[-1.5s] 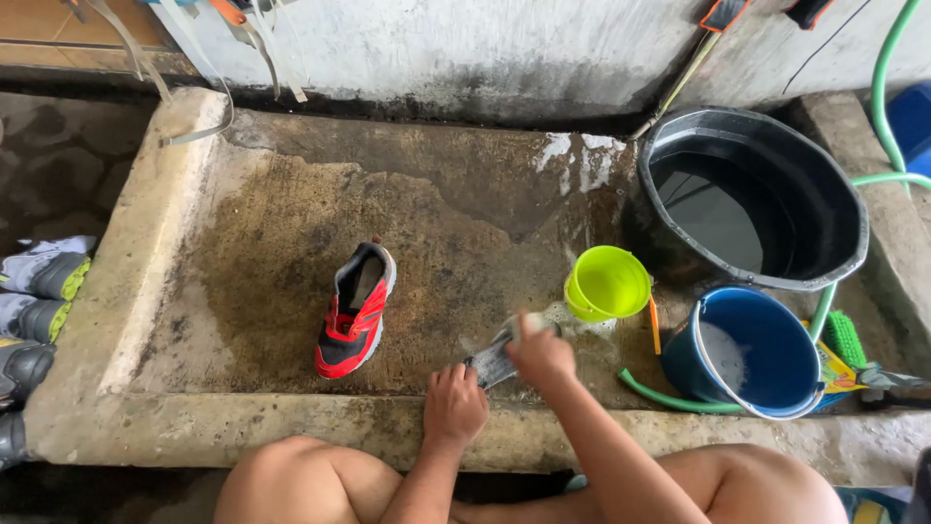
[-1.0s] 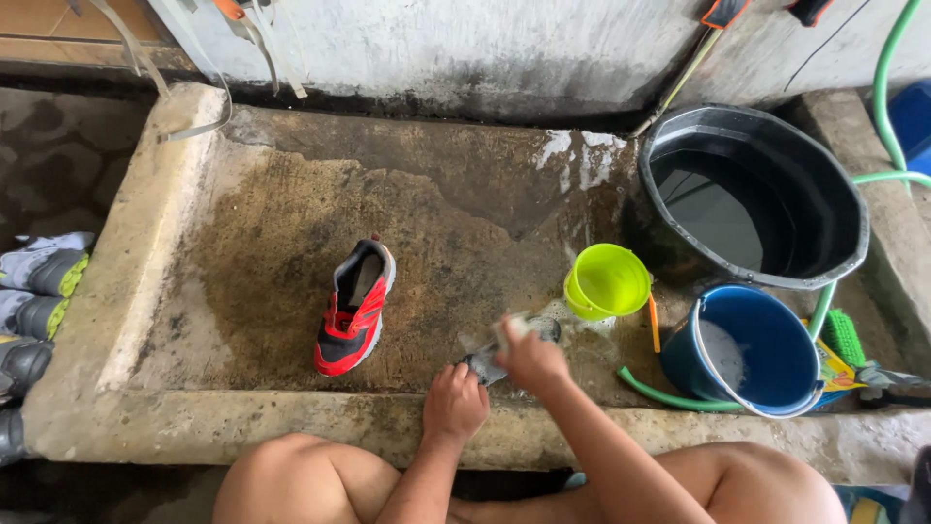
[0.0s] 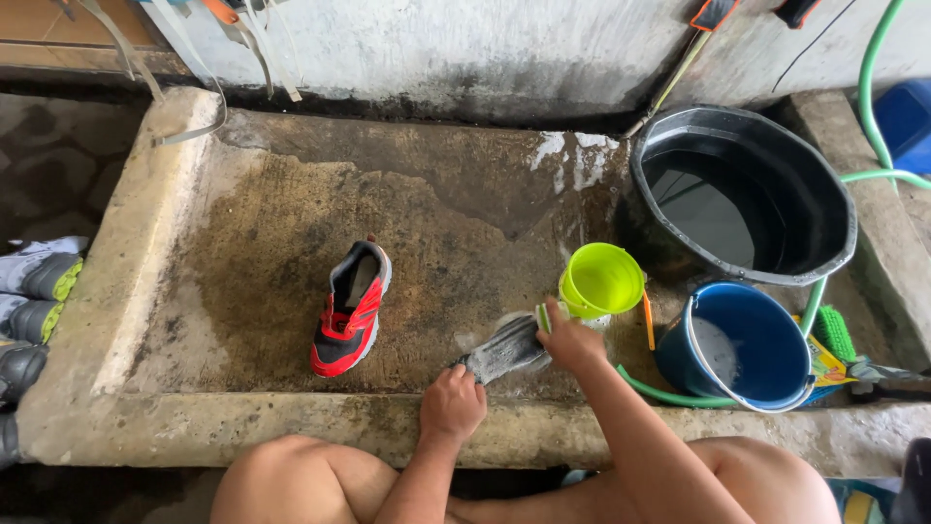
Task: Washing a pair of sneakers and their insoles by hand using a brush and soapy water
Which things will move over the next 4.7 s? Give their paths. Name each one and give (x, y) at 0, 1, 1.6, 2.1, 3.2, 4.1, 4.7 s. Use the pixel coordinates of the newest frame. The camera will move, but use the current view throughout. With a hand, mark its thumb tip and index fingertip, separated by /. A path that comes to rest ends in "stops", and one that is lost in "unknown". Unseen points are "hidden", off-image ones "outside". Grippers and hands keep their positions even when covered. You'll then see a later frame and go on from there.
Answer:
shoe insole, dark on one side and pale on the other: (505, 349) (512, 340) (507, 340) (506, 341) (510, 344) (513, 343) (499, 328)
white and green scrub brush: (550, 317) (494, 350) (504, 348) (498, 353) (562, 330) (586, 344) (585, 344)
left hand: (476, 384)/(469, 387) (473, 384)/(468, 389) (476, 383)/(470, 386) (476, 384)/(469, 385) (476, 382)/(470, 384) (489, 392)/(468, 354) (475, 350)/(477, 346)
right hand: (537, 329)/(549, 296) (514, 381)/(483, 343) (495, 351)/(501, 326) (493, 359)/(490, 331) (558, 342)/(559, 311) (578, 369)/(586, 330) (582, 363)/(587, 329)

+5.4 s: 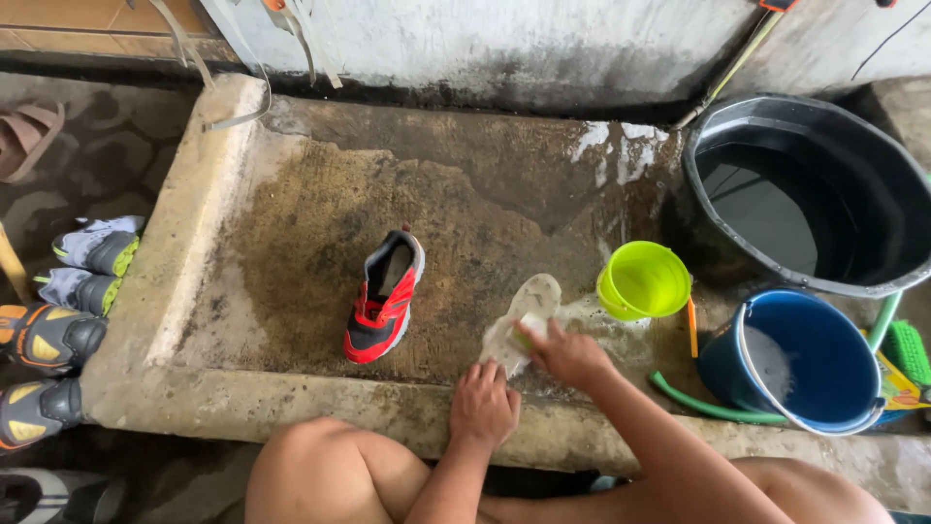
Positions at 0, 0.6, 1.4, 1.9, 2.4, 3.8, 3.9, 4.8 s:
white and green scrub brush: (528, 333) (542, 286) (533, 294) (524, 296) (525, 327) (517, 338) (530, 314) (534, 292)
left hand: (512, 389)/(501, 367) (513, 389)/(503, 364) (511, 391)/(500, 366) (511, 389)/(500, 363) (516, 384)/(503, 363) (511, 386)/(502, 369) (517, 388)/(500, 359) (508, 391)/(501, 386)
right hand: (521, 352)/(515, 317) (531, 303)/(533, 271) (537, 317)/(515, 286) (531, 325)/(507, 289) (542, 345)/(503, 327) (506, 358)/(501, 322) (521, 330)/(518, 293) (569, 311)/(521, 298)

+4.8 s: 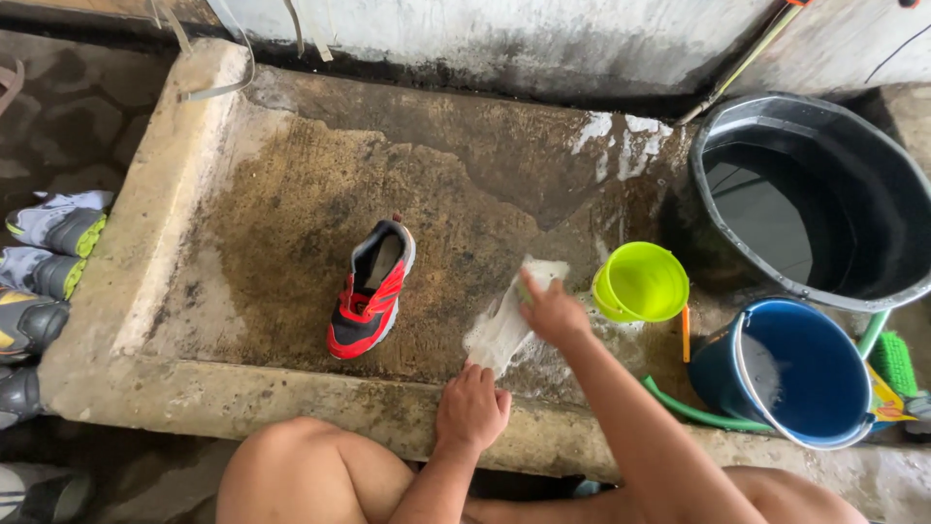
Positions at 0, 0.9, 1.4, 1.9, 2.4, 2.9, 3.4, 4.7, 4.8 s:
white and green scrub brush: (529, 288) (517, 334) (517, 330) (517, 329) (512, 312) (516, 282) (530, 288) (510, 300) (486, 350)
left hand: (498, 389)/(491, 383) (487, 378)/(478, 370) (442, 359)/(444, 355) stops
right hand: (564, 310)/(516, 294) (504, 344)/(499, 314) (513, 352)/(500, 312) (511, 348)/(496, 316) (501, 348)/(488, 314) (505, 299)/(506, 266) (520, 312)/(512, 273) (504, 336)/(497, 306) (492, 374)/(473, 346)

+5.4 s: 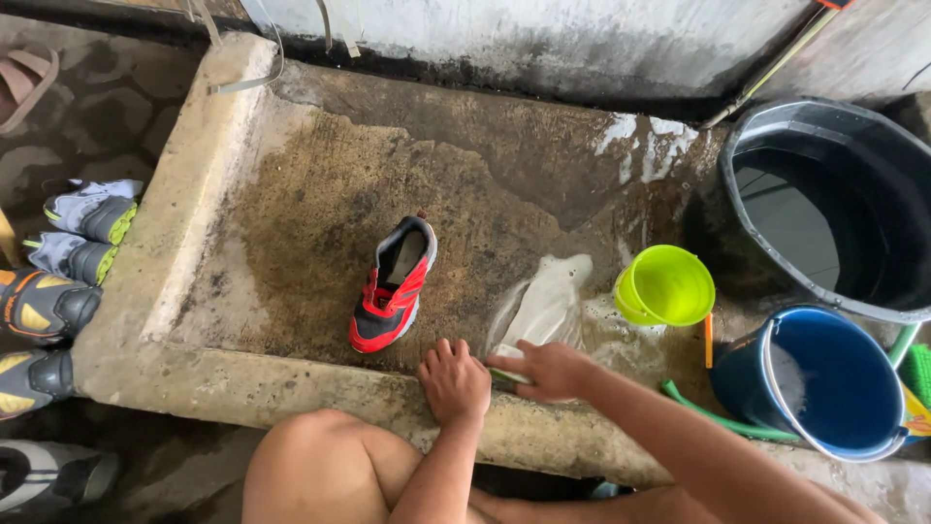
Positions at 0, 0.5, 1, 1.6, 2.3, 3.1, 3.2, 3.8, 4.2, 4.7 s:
shoe insole, dark on one side and pale on the other: (538, 319) (538, 319) (538, 319) (538, 319) (538, 319) (545, 326) (555, 331) (547, 351) (548, 354) (543, 341)
white and green scrub brush: (508, 367) (519, 352) (519, 338) (532, 337) (543, 328) (664, 398) (664, 398) (664, 398) (664, 398) (629, 372)
left hand: (466, 357)/(465, 357) (466, 356)/(465, 357) (469, 357)/(464, 353) (470, 358)/(465, 352) (469, 358)/(465, 353) (534, 359)/(530, 353) (544, 355)/(544, 353) (518, 308)/(502, 311) (499, 344)/(486, 320) (490, 369)/(486, 339)
right hand: (509, 391)/(482, 361) (522, 376)/(497, 349) (511, 351)/(498, 319) (522, 356)/(515, 317) (529, 338)/(533, 303) (583, 373)/(592, 359) (582, 366)/(576, 364) (592, 372)/(571, 367) (603, 360)/(578, 354) (622, 385)/(639, 356)

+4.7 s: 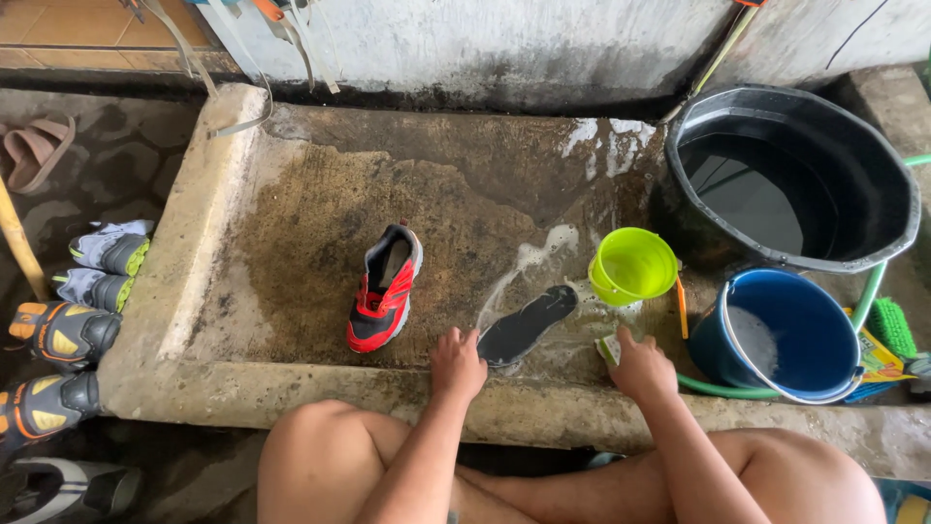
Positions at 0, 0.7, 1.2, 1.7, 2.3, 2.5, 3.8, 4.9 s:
white and green scrub brush: (610, 349) (544, 296) (532, 306) (508, 343) (553, 293) (501, 333) (498, 337) (507, 328)
left hand: (481, 361)/(475, 333) (494, 370)/(493, 366) (495, 365)/(490, 366) (496, 368)/(490, 369) (495, 370)/(488, 370) (496, 367)/(490, 372) (480, 359)/(481, 350) (464, 353)/(464, 344)
right hand: (606, 364)/(620, 335) (545, 317)/(540, 307) (512, 334)/(539, 286) (499, 367)/(518, 327) (527, 305)/(569, 286) (483, 353)/(513, 319) (485, 364)/(505, 316) (494, 344)/(526, 314)

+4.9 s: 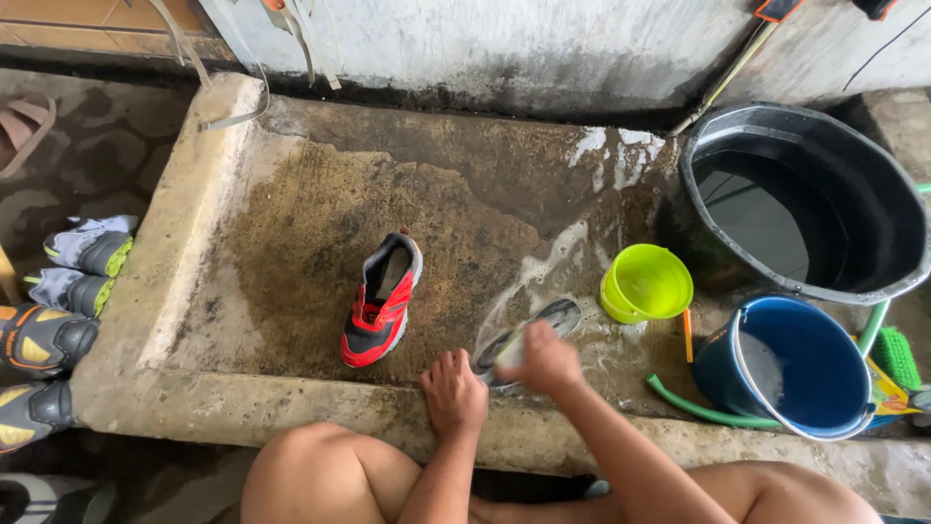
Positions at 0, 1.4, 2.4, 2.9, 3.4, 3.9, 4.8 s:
white and green scrub brush: (512, 348) (532, 333) (554, 321) (573, 317) (515, 332) (515, 361) (614, 375)
left hand: (465, 370)/(465, 361) (490, 380)/(484, 387) (488, 379)/(485, 387) (491, 377)/(486, 387) (489, 377)/(484, 387) (493, 377)/(487, 385) (499, 375)/(479, 348)
right hand: (496, 363)/(530, 331) (510, 344)/(553, 310) (534, 332)/(577, 299) (552, 323)/(598, 297) (496, 345)/(536, 298) (495, 381)/(523, 327) (606, 373)/(634, 360)

